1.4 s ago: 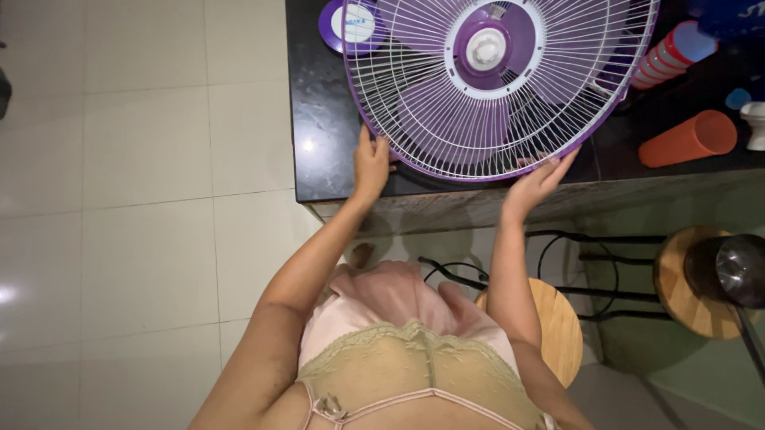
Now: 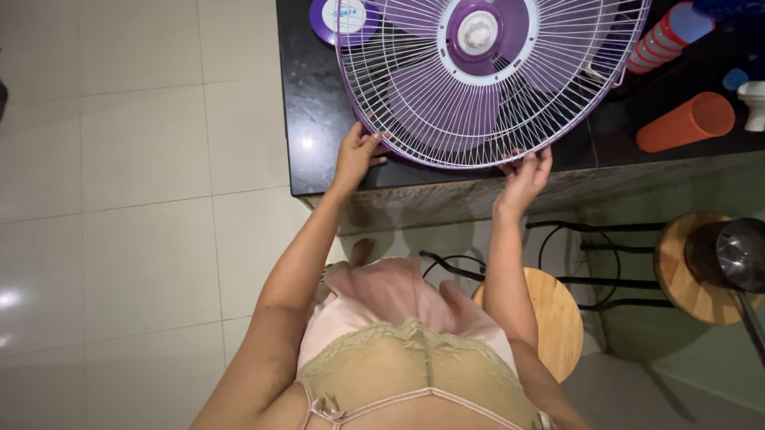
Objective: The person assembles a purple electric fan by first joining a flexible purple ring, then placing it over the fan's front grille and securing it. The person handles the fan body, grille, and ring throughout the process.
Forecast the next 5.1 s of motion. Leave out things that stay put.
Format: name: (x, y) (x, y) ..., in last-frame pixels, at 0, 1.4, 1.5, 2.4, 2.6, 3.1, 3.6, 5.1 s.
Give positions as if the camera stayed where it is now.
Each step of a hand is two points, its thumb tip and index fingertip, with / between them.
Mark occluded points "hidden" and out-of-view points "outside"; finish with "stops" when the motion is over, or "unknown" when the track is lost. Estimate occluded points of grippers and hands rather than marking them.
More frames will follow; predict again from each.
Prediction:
white wire front fan grille: (486, 36) (479, 29) (480, 24) (479, 12) (478, 5) outside outside (482, 28)
flexible purple ring: (490, 30) (487, 10) (487, 2) outside outside outside outside (478, 8)
left hand: (377, 133)/(375, 118) (327, 67)/(317, 42) (324, 53)/(313, 26) outside outside outside outside outside
right hand: (531, 155)/(542, 140) (555, 139)/(564, 121) (563, 131)/(576, 112) (635, 37)/(633, 14) (640, 22)/(632, 9) outside outside outside

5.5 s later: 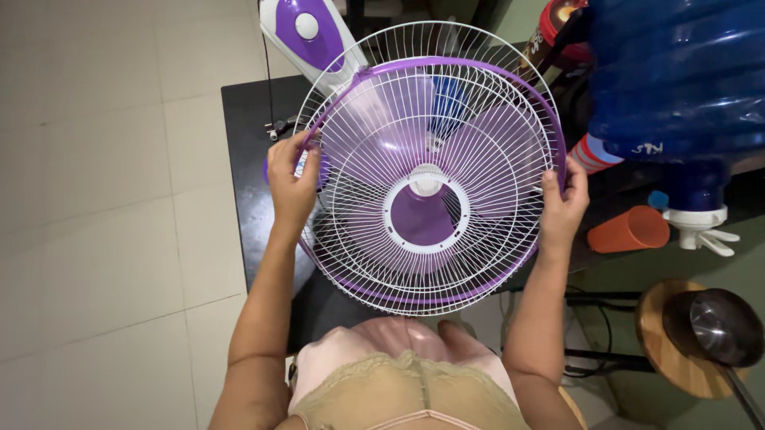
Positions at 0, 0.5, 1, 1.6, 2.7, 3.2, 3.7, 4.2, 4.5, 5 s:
white wire front fan grille: (427, 191) (432, 182) (438, 192) (435, 160) (435, 165) (437, 167) (437, 170) (436, 176) stops
flexible purple ring: (430, 182) (439, 149) (444, 159) (434, 137) (438, 139) (438, 144) (437, 151) (437, 158) (433, 160) (431, 158)
left hand: (317, 147)/(314, 133) (312, 126)/(303, 107) (316, 136)/(306, 114) (328, 95)/(320, 75) (324, 90)/(316, 74) (329, 87)/(321, 73) (323, 67)/(323, 62) (324, 66)/(323, 62) (319, 68)/(320, 64) (315, 66)/(318, 62)
right hand: (549, 171)/(559, 157) (575, 148)/(581, 133) (586, 161)/(586, 145) (560, 126)/(562, 113) (566, 138)/(568, 130) (570, 136)/(567, 132) (571, 134)/(574, 123) (573, 129)/(574, 116) (568, 134)/(562, 118) (564, 133)/(561, 118)

